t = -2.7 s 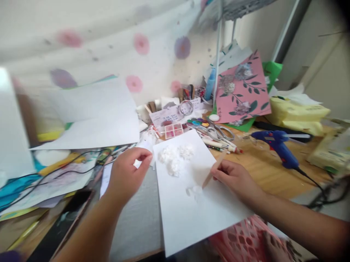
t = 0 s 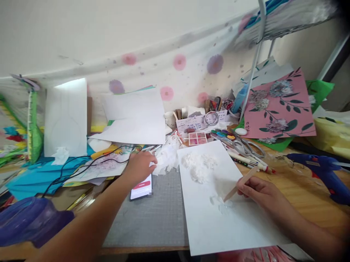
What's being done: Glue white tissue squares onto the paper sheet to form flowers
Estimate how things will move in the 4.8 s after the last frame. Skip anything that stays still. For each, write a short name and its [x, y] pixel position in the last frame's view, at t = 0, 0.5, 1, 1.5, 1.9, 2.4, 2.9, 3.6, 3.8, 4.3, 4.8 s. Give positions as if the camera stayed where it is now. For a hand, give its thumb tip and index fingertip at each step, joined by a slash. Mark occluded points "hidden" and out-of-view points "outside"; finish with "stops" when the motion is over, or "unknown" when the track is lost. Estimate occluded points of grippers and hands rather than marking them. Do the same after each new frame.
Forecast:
wooden craft stick: [241, 184] [241, 184] [241, 184] [243, 181] [257, 179] [250, 187] [250, 190] [250, 188] [248, 189] stops
white tissue square: hidden [161, 160] [163, 154] [224, 195] [231, 202] [229, 208] [224, 205] stops
white tissue square: hidden hidden hidden hidden hidden hidden hidden hidden hidden [151, 158] [159, 156]
left hand: [154, 165]/[155, 165] [158, 163]/[158, 159] [165, 155]/[164, 156] [229, 193]/[233, 197] [226, 198]/[230, 206] [226, 201]/[227, 205] [226, 197]/[228, 202] [192, 163]/[193, 162] [151, 155]/[151, 155] [148, 160]/[146, 156] [160, 157]/[159, 156]

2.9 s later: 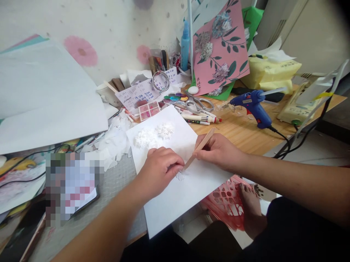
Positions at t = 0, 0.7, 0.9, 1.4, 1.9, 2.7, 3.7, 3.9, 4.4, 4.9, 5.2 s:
wooden craft stick: [199, 149] [198, 147] [197, 149] [198, 148] [198, 150] [200, 143] [193, 216] [191, 217] [187, 210] [182, 210] [198, 202]
white tissue square: hidden hidden hidden [86, 157] [91, 151] [184, 169] [174, 175] [174, 177] [175, 175] stops
left hand: [181, 165]/[183, 169] [128, 145]/[132, 143] [69, 155]/[75, 154] [81, 161]/[79, 156] [94, 151]/[94, 150] [182, 172]/[180, 171] [170, 177]/[172, 180] [170, 176]/[172, 183] [168, 174]/[174, 179] stops
right hand: [195, 155]/[202, 156] [193, 150]/[200, 155] [193, 150]/[198, 156] [192, 150]/[197, 155] [192, 150]/[197, 157] [196, 147]/[201, 151] [194, 211]/[194, 223] [194, 212]/[187, 217] [190, 216]/[181, 208] [186, 215]/[182, 211] [198, 204]/[192, 207]

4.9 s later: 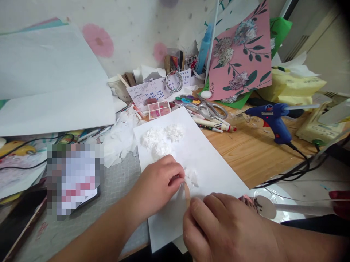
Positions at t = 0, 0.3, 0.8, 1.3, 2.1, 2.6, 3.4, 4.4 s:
wooden craft stick: [192, 224] [216, 220] [219, 225] [216, 230] [233, 249] [254, 105] [266, 126] [218, 232]
white tissue square: hidden hidden hidden hidden hidden [75, 158] [110, 144] [189, 190]
left hand: [179, 179]/[183, 185] [177, 180]/[182, 184] [176, 180]/[180, 186] [176, 180]/[180, 185] [178, 180]/[181, 180] [80, 160]/[81, 158] [110, 147]/[111, 152] [182, 191]/[189, 198]
right hand: [196, 231]/[192, 226] [216, 222]/[208, 225] [213, 219]/[201, 214] [209, 223]/[198, 216] [215, 234]/[205, 227] [238, 106]/[232, 129] [246, 126]/[242, 146] [224, 227]/[204, 227]

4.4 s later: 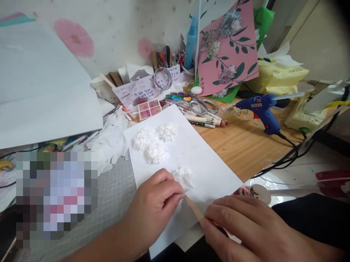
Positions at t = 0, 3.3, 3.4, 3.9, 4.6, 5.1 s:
wooden craft stick: [214, 231] hidden [213, 237] [217, 240] [216, 239] [223, 247]
white tissue square: hidden [108, 160] [111, 164] [134, 178] [111, 176] [105, 170]
white tissue square: hidden hidden hidden [134, 179] [120, 172] [120, 172]
left hand: [177, 191]/[185, 198] [106, 162]/[106, 161] [111, 167]/[113, 166] [135, 173]/[138, 173] [111, 175]/[113, 172] [104, 168]/[107, 167]

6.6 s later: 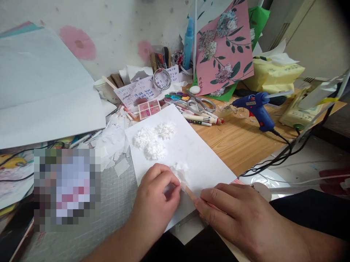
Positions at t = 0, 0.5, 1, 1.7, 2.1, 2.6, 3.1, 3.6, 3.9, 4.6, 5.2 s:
wooden craft stick: [214, 224] [219, 230] [226, 222] [223, 168] [222, 158] [215, 160] [207, 154] [206, 156] [207, 159] [206, 158] [207, 154]
white tissue square: hidden hidden hidden hidden hidden hidden hidden hidden [110, 155] [114, 146] [185, 182]
left hand: [172, 185]/[179, 187] [175, 187]/[184, 191] [173, 198]/[184, 193] [176, 180]/[182, 175] [180, 173]/[183, 176] [175, 167]/[178, 172] [130, 144]/[133, 142] [90, 167]/[99, 163] [112, 161]/[115, 155] [117, 146]/[118, 151] [180, 173]/[182, 180]
right hand: [212, 224]/[196, 210] [216, 221]/[202, 215] [221, 218]/[206, 210] [211, 171]/[205, 175] [211, 159]/[211, 174] [207, 160]/[204, 169] [199, 154]/[199, 163] [197, 157]/[198, 163] [196, 159]/[198, 164] [197, 157]/[197, 165] [199, 156]/[202, 164]

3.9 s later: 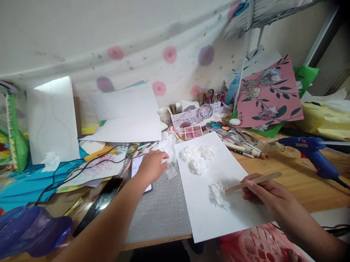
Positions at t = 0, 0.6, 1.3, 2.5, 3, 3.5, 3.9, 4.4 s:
wooden craft stick: [253, 183] [252, 182] [253, 179] [271, 219] [271, 214] [269, 210] [271, 205] [276, 199]
white tissue square: [167, 159] [172, 153] [230, 196] [230, 195] [225, 191] stops
left hand: [168, 164]/[169, 160] [174, 154]/[173, 158] [224, 189]/[226, 195] [222, 205]/[230, 205] [225, 214]/[230, 208] [222, 214]/[227, 201] [225, 216]/[228, 210] [235, 221]/[234, 206]
right hand: [243, 179]/[242, 186] [243, 178]/[241, 186] [245, 177]/[247, 186] [253, 211]/[247, 213] [253, 210]/[250, 214] [253, 206]/[249, 209] [252, 200]/[250, 204] [256, 195]/[255, 201]

